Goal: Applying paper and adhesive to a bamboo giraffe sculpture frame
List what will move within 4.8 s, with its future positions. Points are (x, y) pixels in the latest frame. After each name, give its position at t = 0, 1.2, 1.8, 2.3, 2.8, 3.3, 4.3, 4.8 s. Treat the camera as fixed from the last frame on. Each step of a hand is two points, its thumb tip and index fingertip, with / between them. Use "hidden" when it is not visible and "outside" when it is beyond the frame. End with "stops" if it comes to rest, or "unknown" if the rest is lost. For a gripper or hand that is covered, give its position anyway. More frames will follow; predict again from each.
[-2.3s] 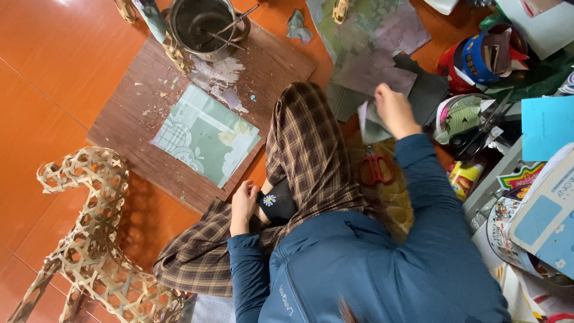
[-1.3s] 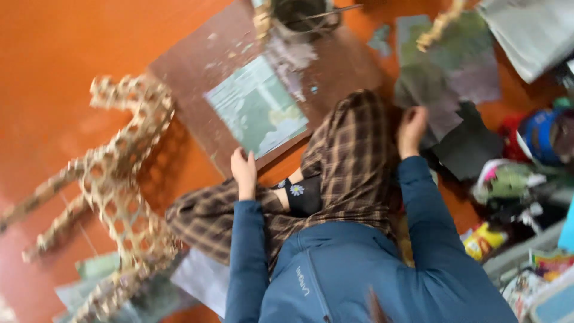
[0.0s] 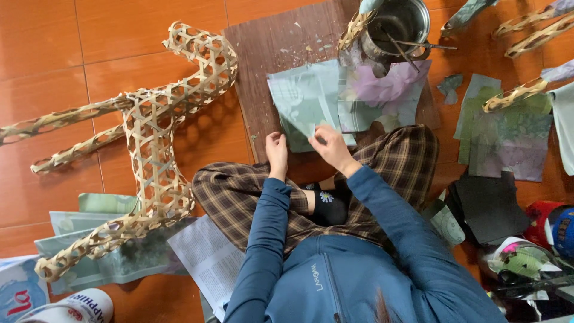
purple floral paper sheet: (384, 92) (377, 69) (318, 108) (309, 98) (304, 97) stops
green paper sheet with white pattern: (307, 103) (474, 222) stops
glue swab tongs: (417, 45) (417, 45) (417, 45) (399, 30) (388, 78) (335, 111) (338, 82) (379, 74)
left hand: (283, 135)/(278, 132) (296, 129)/(297, 126) (295, 127)/(293, 119) (278, 120)/(277, 114) (300, 127)/(297, 113) (313, 140)/(315, 126) (306, 132)/(312, 122) (287, 128)/(281, 119)
right hand: (309, 142)/(313, 141) (335, 119)/(345, 103) (348, 79)/(348, 76) (420, 43)/(419, 38) (406, 108)/(405, 97) (359, 141)/(351, 120) (349, 107)/(345, 108) (378, 93)/(375, 89)

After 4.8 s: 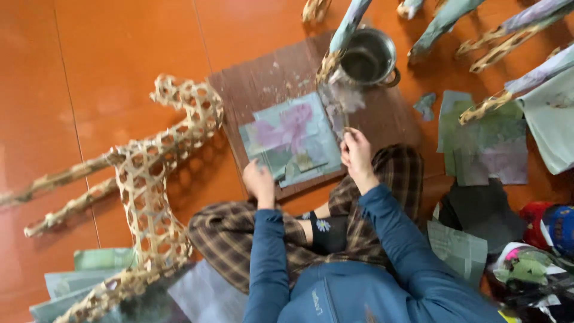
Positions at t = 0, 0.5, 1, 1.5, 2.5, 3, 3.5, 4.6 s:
glue swab tongs: (344, 115) (354, 75) (301, 161) (263, 169) (268, 150) (260, 148) hidden (355, 77)
left hand: (267, 165)/(261, 156) (260, 164)/(256, 165) (262, 171)/(257, 164) (265, 167)/(266, 167) (261, 165)/(261, 164) (262, 162)/(263, 164) (263, 162)/(264, 163) (255, 159)/(256, 161)
right hand: (347, 130)/(345, 126) (360, 91)/(362, 89) (326, 182)/(319, 171) (305, 191)/(290, 171) (291, 161)/(288, 160) (282, 159)/(282, 156) (325, 170)/(323, 170) (361, 103)/(352, 101)

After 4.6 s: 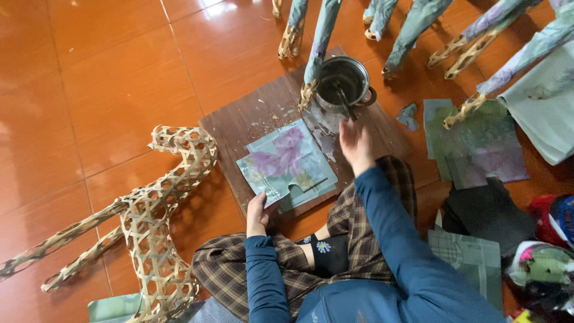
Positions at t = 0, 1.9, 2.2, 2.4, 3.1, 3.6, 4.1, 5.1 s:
woven bamboo giraffe frame: (148, 224) (202, 171) (238, 189) (228, 198) (211, 201) (215, 203) (215, 212) (214, 205)
purple floral paper sheet: (280, 161) (351, 171) (323, 155) (285, 161) (265, 179) (254, 188) (252, 182) (269, 179)
glue swab tongs: (345, 101) hidden (319, 122) stops
left hand: (264, 188)/(266, 190) (224, 191)/(212, 187) (254, 201)/(243, 192) (253, 207)/(242, 196) (244, 198)/(238, 188) (220, 182)/(221, 181) (224, 171)/(223, 172) (228, 172)/(218, 164)
right hand: (359, 124)/(349, 124) (363, 177)/(349, 154) (313, 187)/(309, 172) (269, 208)/(258, 184) (263, 215)/(258, 202) (253, 221)/(245, 189) (253, 224)/(245, 195) (300, 145)/(308, 149)

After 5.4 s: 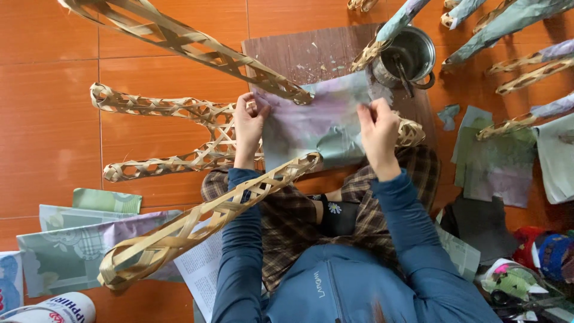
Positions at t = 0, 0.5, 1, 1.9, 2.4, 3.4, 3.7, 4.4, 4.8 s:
woven bamboo giraffe frame: (256, 135) (260, 137) (260, 136) (251, 136) (249, 134) (256, 117) (256, 120) (252, 123) (252, 123)
purple floral paper sheet: (314, 121) (301, 127) (297, 134) (296, 125) (299, 129) (299, 109) (305, 97) (302, 98) (300, 97)
left hand: (271, 105)/(257, 91) (268, 103)/(255, 88) (284, 105)/(287, 98) (285, 135)/(283, 109) (294, 122)/(298, 101) (279, 84)/(280, 84) (295, 116)/(293, 92) (319, 148)/(304, 126) (309, 145)/(291, 125)
right hand: (357, 104)/(362, 116) (307, 144)/(311, 112) (301, 154)/(302, 118) (295, 145)/(305, 109) (301, 142)/(301, 108) (312, 89)/(316, 65) (314, 75)/(319, 49) (314, 72)/(319, 52) (312, 74)/(316, 55)

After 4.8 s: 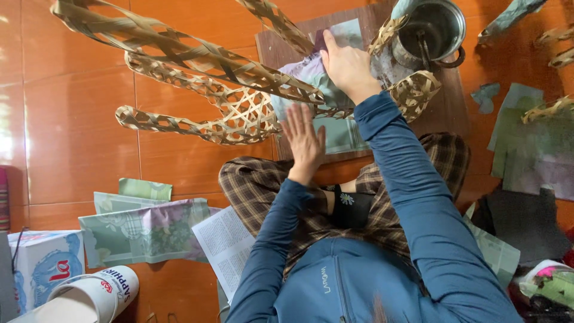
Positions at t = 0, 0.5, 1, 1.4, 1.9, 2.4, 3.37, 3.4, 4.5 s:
woven bamboo giraffe frame: (265, 106) (263, 105) (273, 123) (279, 129) (281, 131) (282, 129) (265, 93) (266, 94) (267, 103)
purple floral paper sheet: (312, 76) (309, 85) (312, 121) (317, 130) (323, 134) (323, 128) (258, 58) (258, 60) (257, 75)
left hand: (323, 126)/(302, 106) (297, 135)/(293, 114) (319, 104)/(321, 76) (328, 103)/(324, 91) (326, 115)/(329, 72) (326, 105)/(323, 100) (212, 47)/(216, 39) (212, 48)/(215, 40) (209, 57)/(223, 52)
right hand: (323, 50)/(328, 29) (322, 61)/(331, 34) (329, 106)/(341, 70) (322, 127)/(327, 93) (327, 109)/(320, 89) (351, 75)/(340, 72) (304, 120)/(309, 72) (303, 120)/(309, 72) (308, 124)/(305, 87)

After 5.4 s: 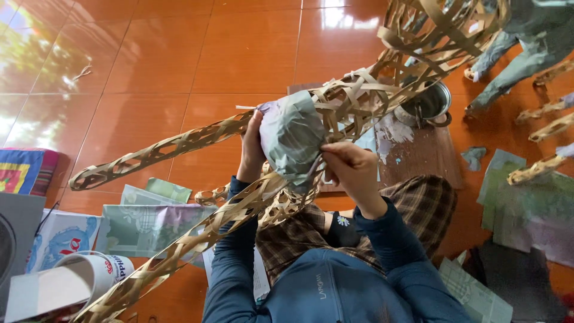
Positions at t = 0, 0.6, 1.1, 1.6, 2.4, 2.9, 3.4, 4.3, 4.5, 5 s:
woven bamboo giraffe frame: (291, 161) (310, 146) (305, 120) (251, 95) (234, 88) (215, 89) stops
purple floral paper sheet: (291, 135) (317, 113) (309, 75) (208, 78) (207, 88) (190, 89) stops
glue swab tongs: (420, 115) (420, 115) (420, 115) (420, 115) (420, 115) (420, 115) (380, 118) (381, 120) (343, 136) (295, 143)
left hand: (264, 107)/(271, 107) (264, 110)/(277, 110) (248, 89)/(247, 82) (182, 96)/(194, 92) (220, 129)/(224, 130) (260, 161)/(263, 163) (283, 181)/(271, 173) (290, 169)/(288, 168) (293, 167)/(291, 166) (299, 164)/(299, 167)
right hand: (325, 155)/(322, 147) (332, 152)/(329, 142) (308, 179)/(304, 138) (296, 183)/(304, 152) (249, 122)/(267, 109) (331, 163)/(333, 159) (383, 131)/(388, 121) (385, 143)/(381, 142) (354, 165)/(351, 157) (312, 167)/(307, 149)

